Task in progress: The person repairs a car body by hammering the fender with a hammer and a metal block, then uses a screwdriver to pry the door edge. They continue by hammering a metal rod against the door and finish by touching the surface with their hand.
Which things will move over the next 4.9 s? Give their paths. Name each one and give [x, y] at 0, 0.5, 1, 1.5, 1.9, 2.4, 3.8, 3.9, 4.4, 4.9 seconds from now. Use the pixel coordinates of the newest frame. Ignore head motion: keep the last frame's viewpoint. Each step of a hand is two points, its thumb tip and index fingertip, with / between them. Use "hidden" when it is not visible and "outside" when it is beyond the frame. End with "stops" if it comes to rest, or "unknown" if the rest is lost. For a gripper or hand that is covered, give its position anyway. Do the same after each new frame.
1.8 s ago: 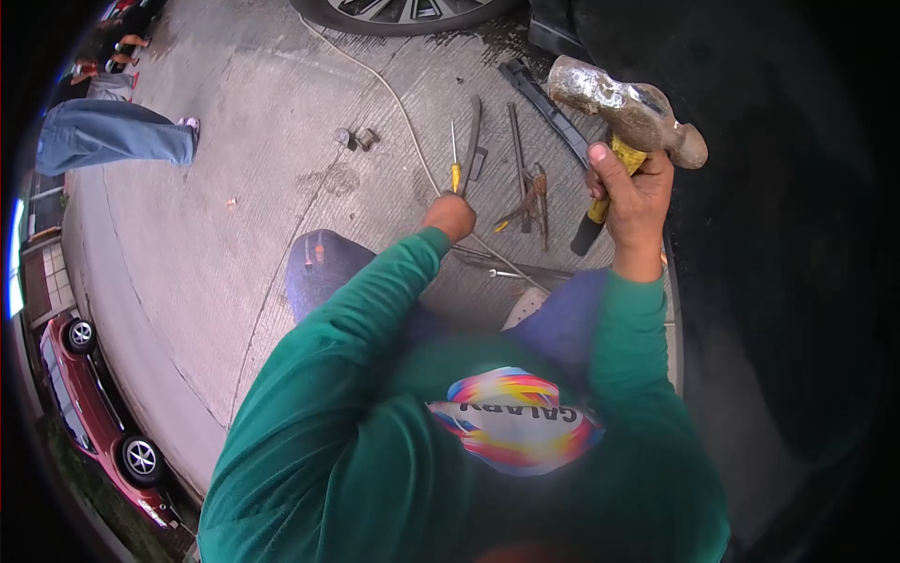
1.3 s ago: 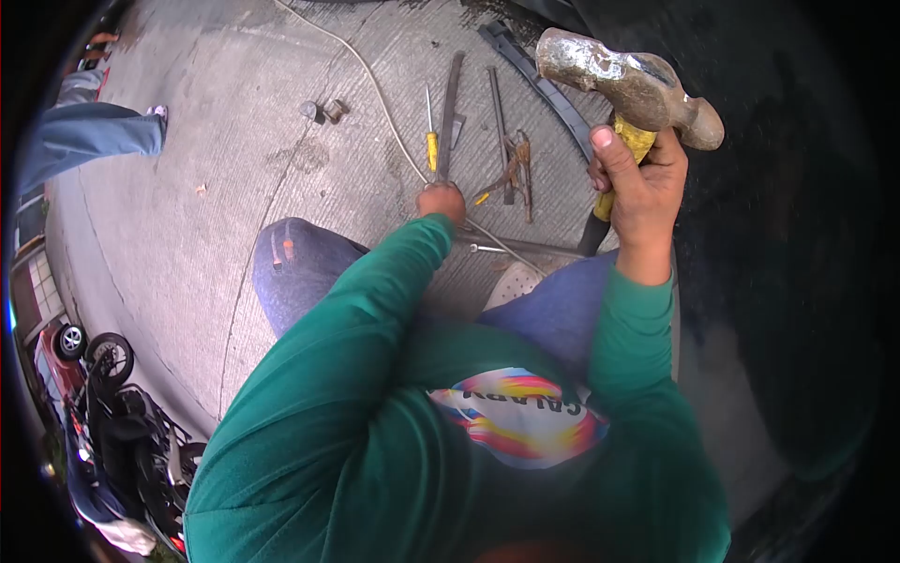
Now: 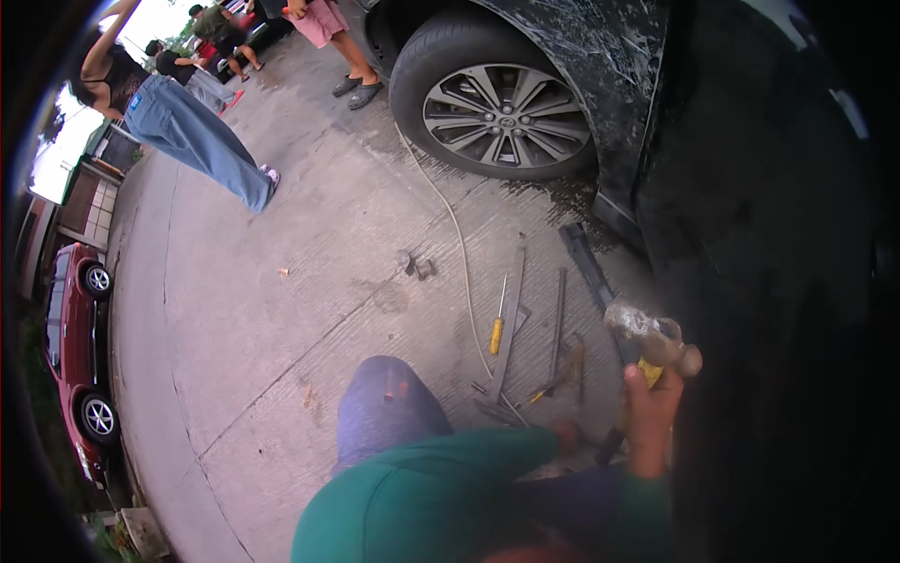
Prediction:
ball-peen hammer with yellow and black handle: [644, 377] [646, 401] [592, 429] [579, 392] [609, 374] [622, 372] [659, 389] [651, 388] [662, 386] [675, 379]
thick rusty metal rod: hidden hidden [504, 436] [487, 418] [497, 418] [656, 389] [783, 515] [782, 521] [777, 535] [787, 526]
left hand: [565, 439]/[564, 434] [548, 418]/[552, 408] [499, 425]/[513, 418] [498, 427]/[490, 427] [433, 407]/[425, 403] [499, 375]/[501, 358] [622, 418]/[616, 389] [623, 421]/[616, 393] [627, 424]/[619, 390] [650, 415]/[641, 387]
right hand: [628, 361]/[636, 354] [634, 392]/[636, 370] [585, 425]/[580, 402] [583, 350]/[580, 348] [602, 337]/[602, 335] [623, 332]/[626, 328] [666, 332]/[664, 339] [649, 348]/[646, 356] [661, 349]/[661, 336] [673, 345]/[673, 342]

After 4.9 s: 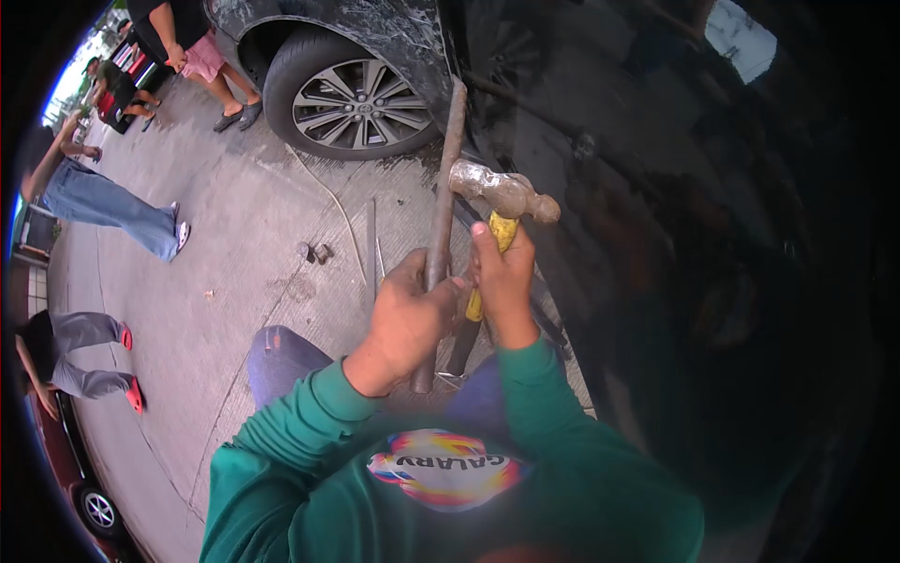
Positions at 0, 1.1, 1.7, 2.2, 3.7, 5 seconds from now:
ball-peen hammer with yellow and black handle: [494, 253] [479, 270] [553, 280] [500, 266] [446, 293] [444, 337]
thick rusty metal rod: [440, 236] [428, 225] [428, 222] [417, 257] [370, 289] [367, 294]
left hand: [461, 277]/[453, 262] [445, 270]/[438, 248] [446, 270]/[440, 250] [428, 309]/[426, 288] [370, 321]/[370, 312] [362, 324]/[363, 319]
right hand: [476, 225]/[481, 224] [460, 246]/[462, 254] [519, 243]/[523, 237] [477, 250]/[480, 250] [436, 264]/[440, 266] [448, 270]/[465, 269]

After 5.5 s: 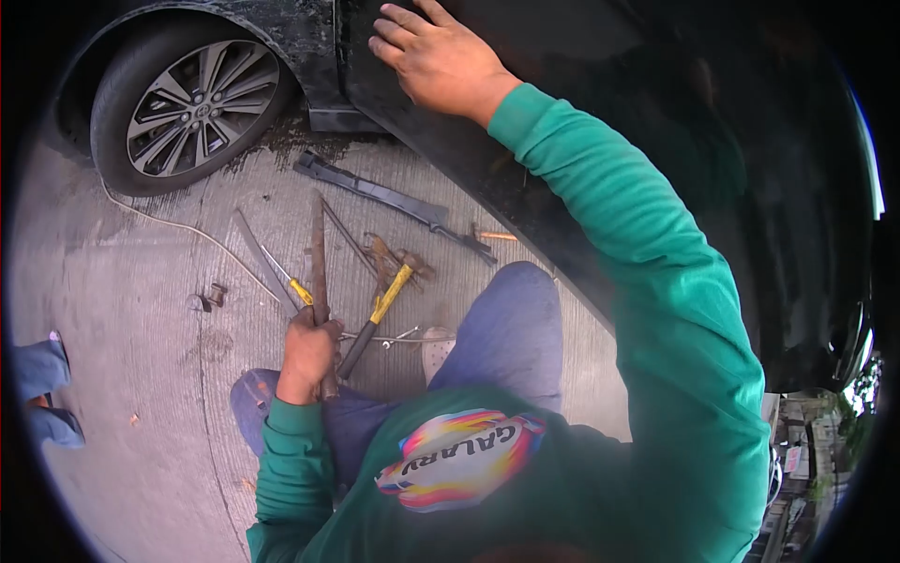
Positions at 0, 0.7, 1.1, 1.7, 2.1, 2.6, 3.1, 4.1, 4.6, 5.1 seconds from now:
thick rusty metal rod: [321, 293] [324, 298] [307, 299] [303, 322] [304, 311] [307, 305] [302, 303] [311, 297] [311, 326] [312, 309]
black car door: [633, 127] [585, 144] [609, 120] [601, 108] [586, 103] [590, 127] [609, 133] [607, 142] [613, 132] [618, 122]
left hand: [337, 319]/[332, 316] [342, 324]/[337, 313] [326, 330]/[320, 317] [322, 351]/[316, 351] [324, 337]/[318, 329] [329, 332]/[322, 323] [328, 330]/[319, 326] [335, 327]/[327, 317] [334, 356]/[327, 349] [332, 336]/[325, 331]
right hand: [411, 75]/[398, 51] [436, 10]/outside [531, 193]/[492, 143] [445, 189]/[417, 155] [408, 115]/[381, 71] [408, 76]/[378, 30] [505, 195]/[477, 156] [618, 51]/outside [450, 212]/[439, 189] [393, 139]/[378, 116]

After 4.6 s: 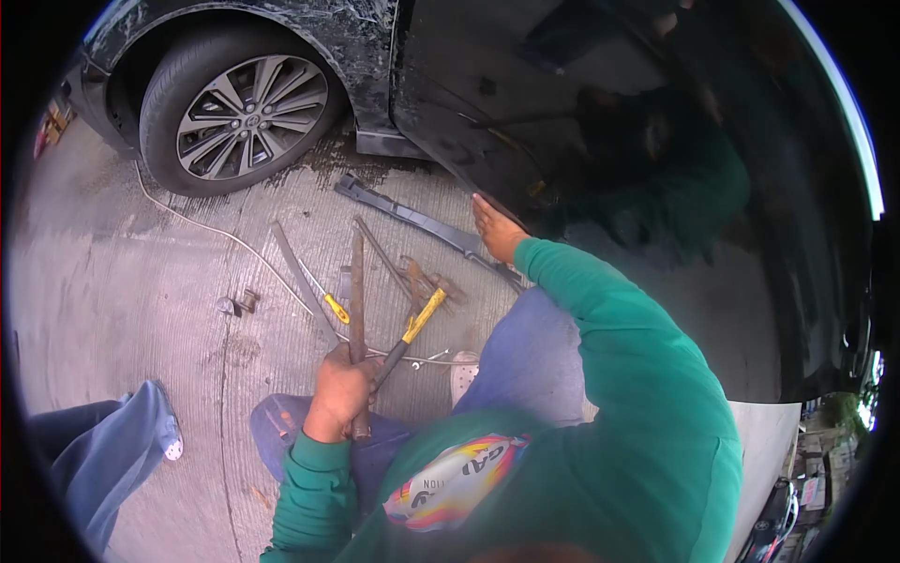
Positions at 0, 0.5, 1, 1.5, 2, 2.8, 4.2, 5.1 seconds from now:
thick rusty metal rod: [357, 329] [359, 314] [354, 317] [355, 321] [363, 318] [358, 322] [369, 309] [356, 314]
black car door: [640, 162] [646, 150] [647, 175] [647, 175] [647, 175] [647, 175] [626, 133] [560, 74]
left hand: [378, 359]/[370, 353] [377, 340]/[369, 337] [374, 341]/[367, 336] [371, 342]/[365, 339] [379, 337]/[373, 336] [373, 341]/[368, 339] [380, 328]/[376, 330] [372, 334]/[367, 339]
right hand: [489, 237]/[479, 215] [441, 163]/[428, 141] [413, 310]/[411, 299] [404, 324]/[405, 311] [404, 322]/[405, 307] [403, 322]/[394, 309] [694, 153]/[697, 139] [468, 280]/[457, 266]

